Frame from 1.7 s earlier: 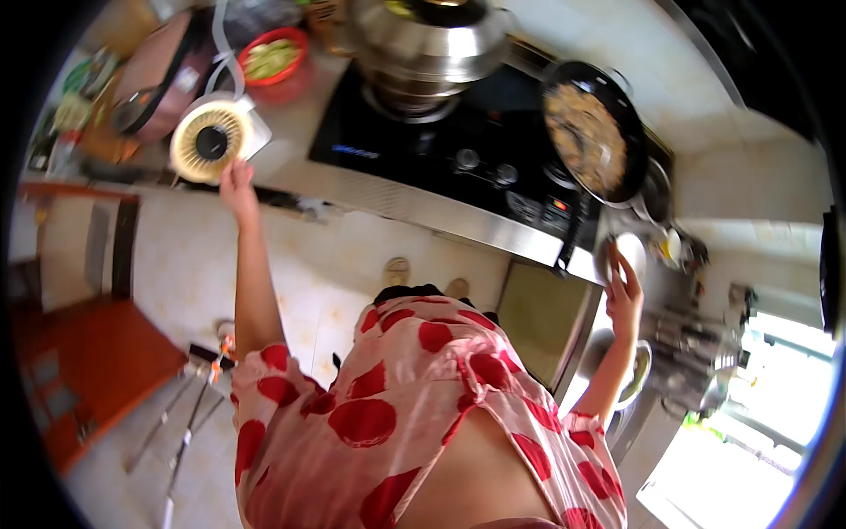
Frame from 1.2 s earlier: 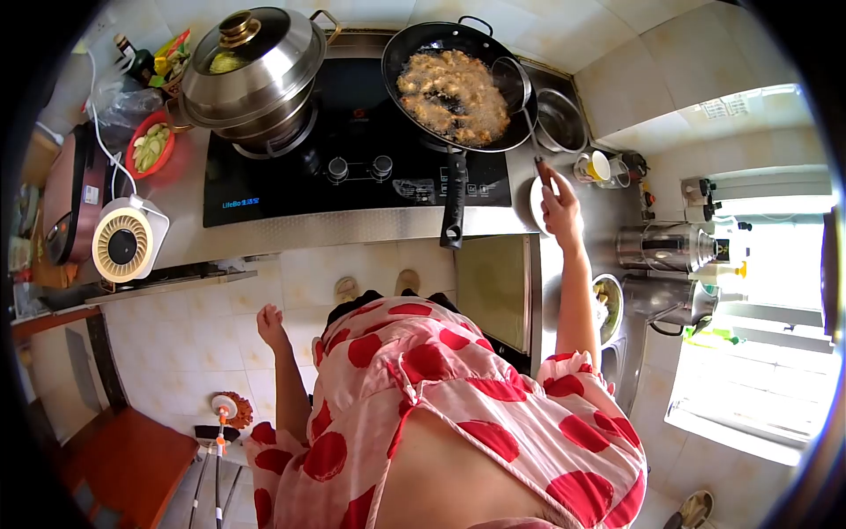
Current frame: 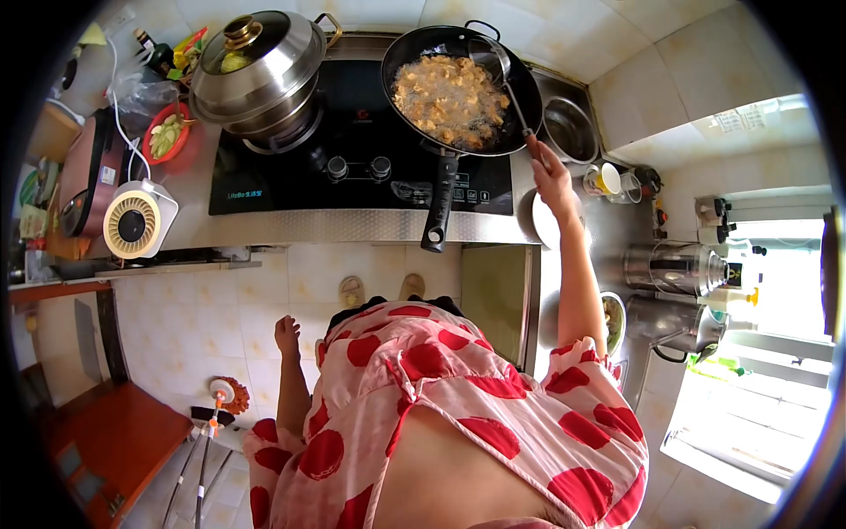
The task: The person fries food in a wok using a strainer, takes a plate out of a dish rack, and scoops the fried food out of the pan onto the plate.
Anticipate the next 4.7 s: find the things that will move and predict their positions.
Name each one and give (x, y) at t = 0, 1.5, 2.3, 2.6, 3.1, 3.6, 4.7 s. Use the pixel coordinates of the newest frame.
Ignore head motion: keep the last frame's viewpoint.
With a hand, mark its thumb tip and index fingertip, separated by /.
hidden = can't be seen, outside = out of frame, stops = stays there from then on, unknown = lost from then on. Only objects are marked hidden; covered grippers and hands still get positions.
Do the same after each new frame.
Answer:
wire strainer with wooden handle: (509, 90) (471, 112) (477, 120) (479, 106) (517, 92) (482, 102) (499, 128)
left hand: (287, 316)/(289, 316) (293, 318)/(296, 319) (295, 323)/(298, 324) (294, 317)/(297, 317) (294, 318)/(296, 318) (278, 293)/(280, 291) (289, 318)/(292, 319)
right hand: (537, 162)/(542, 146) (516, 181)/(512, 165) (538, 197)/(536, 176) (527, 177)/(521, 162) (540, 169)/(549, 152) (525, 178)/(523, 161) (543, 212)/(539, 192)

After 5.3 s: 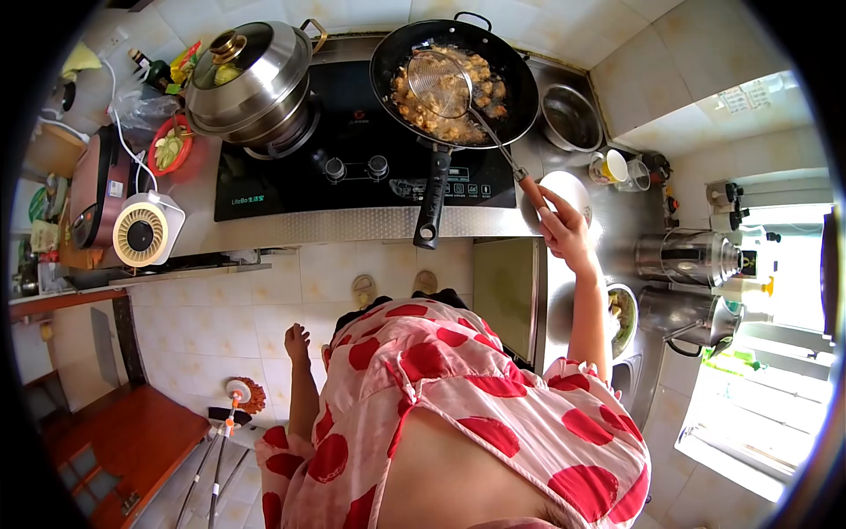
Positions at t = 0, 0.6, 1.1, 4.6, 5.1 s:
wire strainer with wooden handle: (481, 123) (493, 95) (500, 128) hidden hidden
right hand: (544, 208)/(538, 190) (533, 156)/(523, 140) (562, 214)/(561, 186) unknown

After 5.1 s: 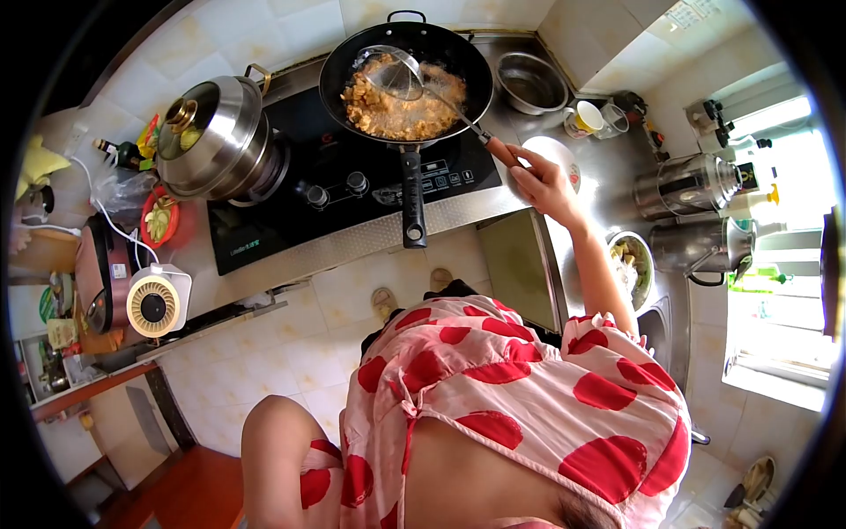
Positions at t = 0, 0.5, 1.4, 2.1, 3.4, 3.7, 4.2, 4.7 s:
wire strainer with wooden handle: hidden (440, 102) (430, 96) (457, 70) (444, 104) (428, 101) (436, 97) (486, 79)

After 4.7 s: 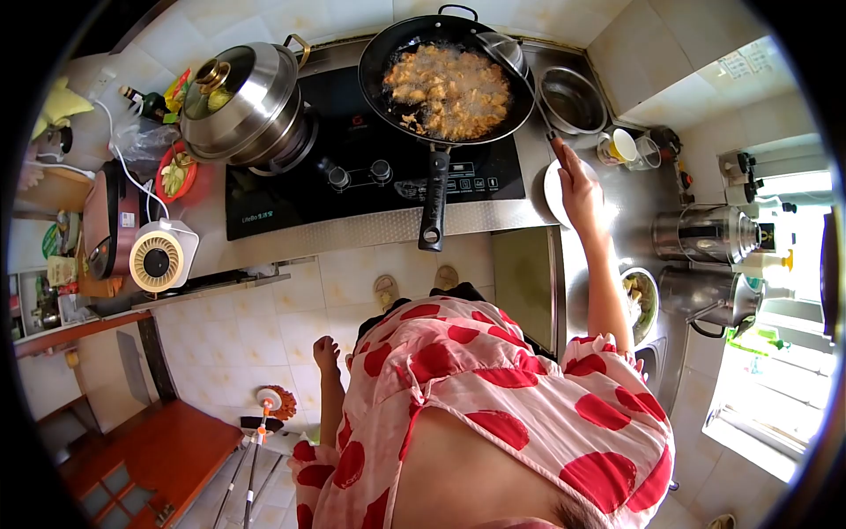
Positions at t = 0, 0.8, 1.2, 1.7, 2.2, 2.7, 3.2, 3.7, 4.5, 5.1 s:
wire strainer with wooden handle: (530, 93) (502, 113) (503, 125) (529, 99) (484, 120) (451, 108) (458, 117) (487, 104) (475, 110) (504, 79)
right hand: (562, 170)/(567, 146) (557, 200)/(552, 170) (564, 207)/(558, 180) (567, 178)/(569, 154) (549, 203)/(540, 179) (527, 200)/(524, 170) (526, 190)/(519, 169) (537, 180)/(536, 159) (550, 187)/(543, 163) (547, 153)/(549, 128)

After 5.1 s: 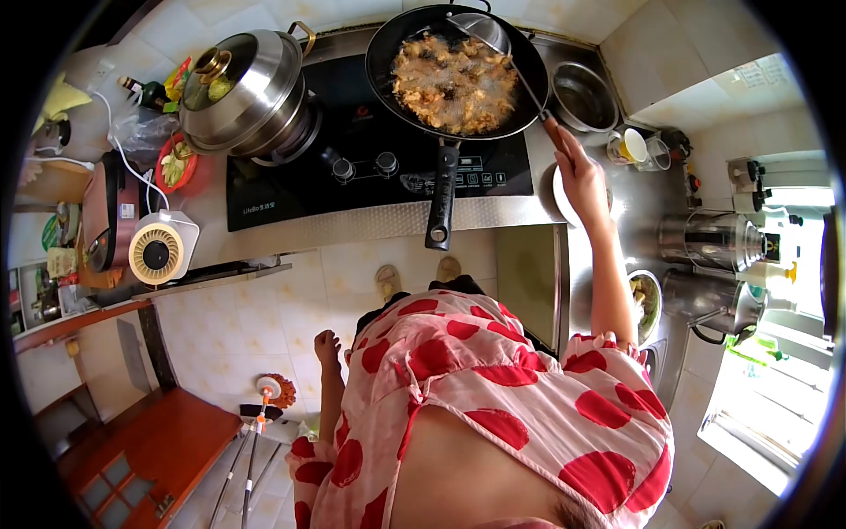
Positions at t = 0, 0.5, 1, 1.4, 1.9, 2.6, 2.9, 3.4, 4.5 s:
wire strainer with wooden handle: (518, 74) (483, 95) (482, 110) (483, 100) (472, 91) (480, 92) (509, 99) (496, 109) (486, 105)
right hand: (560, 153)/(563, 128) (549, 171)/(538, 153) (553, 200)/(548, 174) (548, 185)/(540, 165) (525, 163)/(520, 145) (551, 174)/(549, 147) (565, 186)/(564, 163) (562, 196)/(556, 175) (551, 204)/(551, 176)

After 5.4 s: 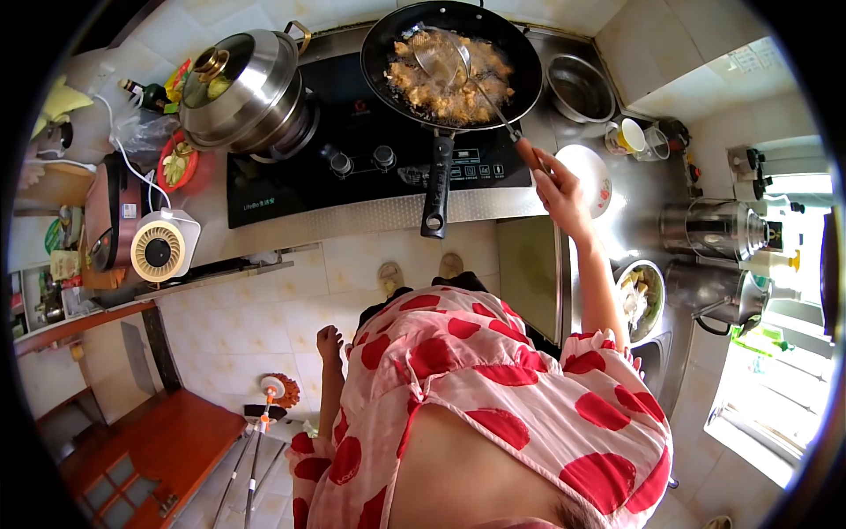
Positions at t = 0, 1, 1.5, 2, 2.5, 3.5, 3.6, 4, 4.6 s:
wire strainer with wooden handle: (482, 94) (504, 88) (512, 115) (488, 92) (512, 74) (463, 97) (462, 97) (463, 94) (495, 95)
left hand: (334, 324)/(332, 324) (336, 323)/(335, 322) (336, 323)/(335, 322) (334, 322)/(333, 321) (334, 312)/(333, 311) (396, 150)/(370, 153) (397, 150)/(372, 151) (393, 170)/(372, 151) (348, 273)/(333, 264)
right hand: (535, 173)/(533, 152) (560, 170)/(562, 146) (568, 194)/(561, 176) (545, 187)/(544, 158) (554, 161)/(557, 137) (526, 153)/(510, 141) (526, 152)/(509, 140) (524, 151)/(504, 136) (549, 176)/(534, 156)

